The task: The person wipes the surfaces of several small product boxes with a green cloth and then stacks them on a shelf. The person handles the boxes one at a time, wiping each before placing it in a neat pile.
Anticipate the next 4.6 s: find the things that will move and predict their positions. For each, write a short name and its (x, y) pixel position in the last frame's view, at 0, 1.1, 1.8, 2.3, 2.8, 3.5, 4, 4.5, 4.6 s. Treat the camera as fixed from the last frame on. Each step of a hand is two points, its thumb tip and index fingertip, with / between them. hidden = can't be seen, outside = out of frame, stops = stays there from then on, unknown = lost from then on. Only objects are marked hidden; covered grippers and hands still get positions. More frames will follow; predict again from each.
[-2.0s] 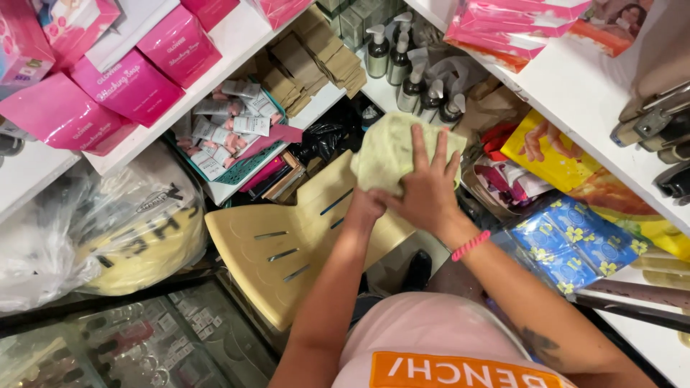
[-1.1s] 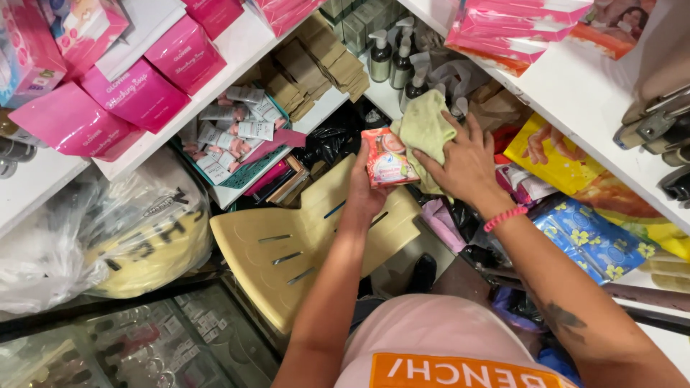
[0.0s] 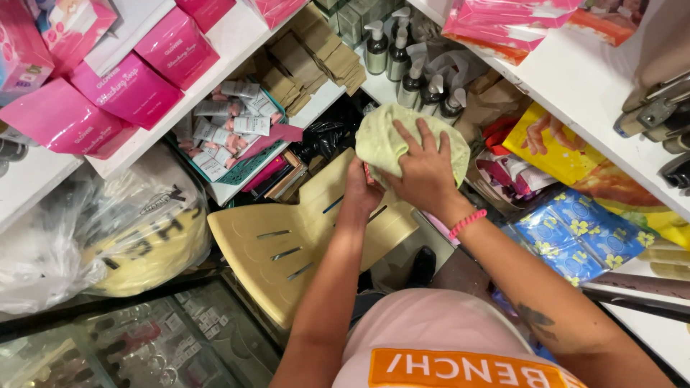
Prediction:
light green cloth: (401, 138) (429, 154) (459, 143) (415, 158) (436, 150) (521, 119) (405, 152) (431, 104) (419, 128)
orange Beauty Wise soap box: (370, 172) (395, 161) (400, 138) (404, 121) (399, 137) (397, 137) (434, 122) (395, 150) (380, 155)
left hand: (363, 144)/(381, 143) (370, 143)/(391, 144) (362, 128)/(381, 126) (373, 132)/(401, 133) (375, 131)/(399, 134) (346, 124)/(380, 125) (368, 136)/(393, 136) (367, 130)/(395, 132) (365, 128)/(393, 131)
right hand: (384, 174)/(407, 166) (402, 137)/(434, 130) (443, 148)/(445, 135) (393, 196)/(419, 145) (434, 184)/(437, 153) (506, 134)/(513, 117) (378, 186)/(386, 146) (407, 120)/(437, 134) (391, 155)/(422, 154)

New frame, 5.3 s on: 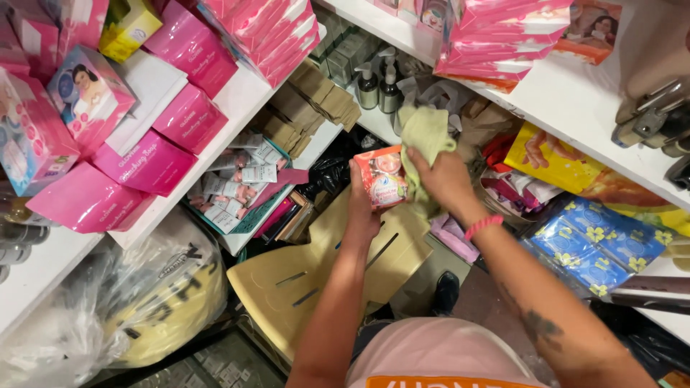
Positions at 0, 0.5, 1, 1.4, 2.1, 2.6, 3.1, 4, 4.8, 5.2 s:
light green cloth: (426, 138) (405, 161) (455, 185) (465, 164) (446, 157) (428, 162) (411, 188) (430, 183) (423, 176) (441, 167)
orange Beauty Wise soap box: (385, 177) (395, 176) (405, 175) (401, 177) (400, 184) (403, 199) (415, 157) (442, 150) (447, 147) (400, 171)
left hand: (350, 163)/(382, 157) (371, 170)/(393, 165) (365, 169)/(394, 163) (366, 166)/(400, 163) (366, 171)/(402, 169) (387, 173)/(415, 170) (370, 166)/(407, 161) (378, 175)/(402, 168) (379, 170)/(408, 164) (362, 162)/(399, 159)
right hand: (408, 153)/(432, 162) (385, 190)/(414, 181) (442, 175)/(444, 172) (447, 199)/(446, 179) (430, 175)/(446, 169) (401, 174)/(438, 183) (406, 222)/(414, 194) (397, 212)/(414, 191) (399, 204)/(421, 189) (433, 200)/(450, 188)

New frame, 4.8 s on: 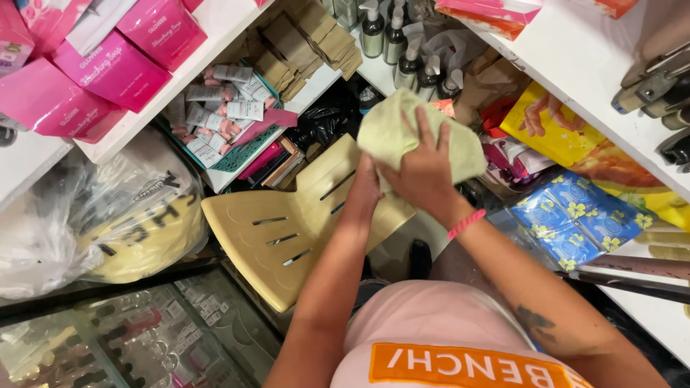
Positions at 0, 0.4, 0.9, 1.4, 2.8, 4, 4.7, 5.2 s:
light green cloth: (412, 136) (432, 130) (402, 133) (441, 115) (429, 126) (421, 99) (472, 121) outside
orange Beauty Wise soap box: (442, 109) (389, 130) (430, 106) (390, 129) (387, 117) (388, 140) (408, 93) outside
left hand: (367, 126)/(399, 124) (349, 116)/(390, 117) (360, 121)/(389, 117) (356, 109)/(396, 113) (346, 98)/(387, 100) (363, 115)/(396, 116) (356, 91)/(365, 81) outside
right hand: (382, 163)/(408, 150) (419, 164)/(439, 154) (373, 159)/(410, 160) (426, 125)/(436, 104) (422, 161)/(429, 122) (392, 114)/(426, 121) (444, 137)/(450, 124) outside

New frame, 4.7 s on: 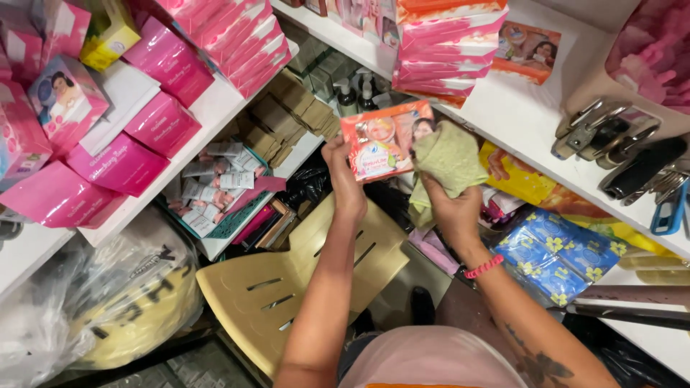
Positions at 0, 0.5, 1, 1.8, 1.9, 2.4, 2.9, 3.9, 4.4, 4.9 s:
light green cloth: (446, 162) (543, 4) outside (584, 53) (578, 55) (564, 57) (572, 50) (672, 62) (637, 135) (443, 160)
orange Beauty Wise soap box: (388, 141) outside outside outside outside outside outside outside outside hidden
orange Beauty Wise soap box: (525, 51) (525, 51) (525, 51) (525, 51) (525, 51) (542, 19) (533, 26) outside (556, 106) (404, 191)
left hand: (341, 144)/(349, 134) outside outside (521, 57)/(505, 19) (533, 81)/(533, 47) (542, 55)/(509, 19) (542, 40)/(489, 25) (629, 2)/outside (509, 85)/(532, 94) (397, 171)/(421, 167)
right hand: (424, 178)/(428, 166) (504, 19)/(523, 0) outside (570, 46)/(583, 45) (558, 60)/(569, 59) (545, 67)/(558, 74) (556, 55)/(571, 53) (665, 52)/(679, 40) (608, 146)/(622, 123) (407, 174)/(437, 175)

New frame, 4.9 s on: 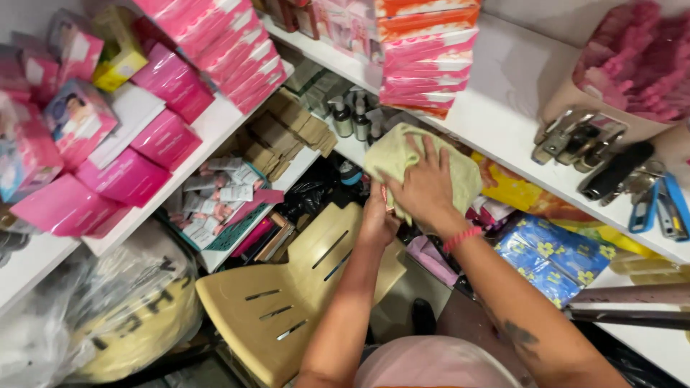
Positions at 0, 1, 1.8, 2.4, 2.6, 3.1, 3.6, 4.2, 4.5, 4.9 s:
light green cloth: (415, 164) (360, 185) (360, 174) (332, 153) (352, 211) (376, 178) (371, 189) (398, 179) (421, 188) (435, 166)
orange Beauty Wise soap box: (384, 194) (344, 224) (344, 207) (347, 211) (372, 177) (347, 208) (346, 208) (378, 215) (392, 209) (410, 200)
left hand: (376, 175)/(399, 173) (324, 214)/(346, 211) (328, 194)/(350, 199) (321, 202)/(349, 200) (322, 205)/(339, 189) (313, 200)/(342, 191) (328, 193)/(352, 188) (371, 188)/(389, 187) (384, 177)/(408, 173) (398, 176)/(422, 178)
right hand: (382, 176)/(412, 178) (343, 206)/(372, 203) (349, 166)/(369, 168) (336, 189)/(329, 164) (329, 250)/(338, 218) (362, 167)/(363, 172) (357, 221)/(371, 196) (379, 208)/(395, 181) (410, 223)/(414, 189) (413, 186)/(437, 173)

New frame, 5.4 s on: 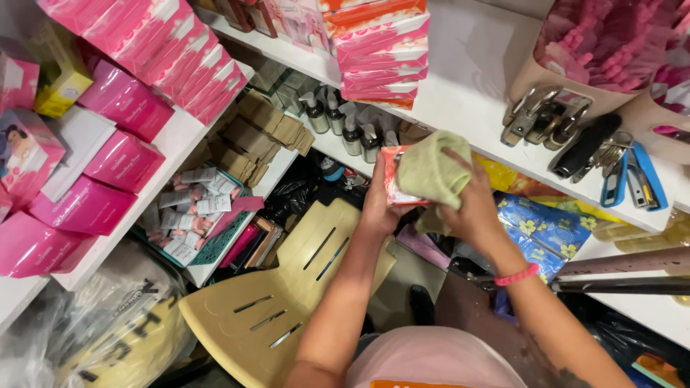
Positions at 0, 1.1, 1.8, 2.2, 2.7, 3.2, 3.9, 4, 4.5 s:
light green cloth: (436, 170) (616, 98) (609, 122) stops
orange Beauty Wise soap box: (372, 3) (372, 3) (372, 3) (372, 3) (372, 3) (367, 9) (480, 41) (478, 60) (456, 82)
orange Beauty Wise soap box: (403, 176) (496, 136) (449, 128) (400, 22) outside outside (483, 94) (478, 105) (459, 115)
left hand: (377, 156)/(410, 157) (451, 108)/(476, 115) (396, 109)/(420, 105) (352, 19)/(343, 10) outside outside (451, 94)/(412, 39) (452, 104)/(416, 50) (437, 130)/(407, 79)
right hand: (440, 209)/(432, 173) (569, 138)/(641, 99) (474, 134)/(496, 96) (441, 19)/outside outside outside (495, 110)/(545, 64) (489, 123)/(539, 77) (473, 131)/(516, 75)

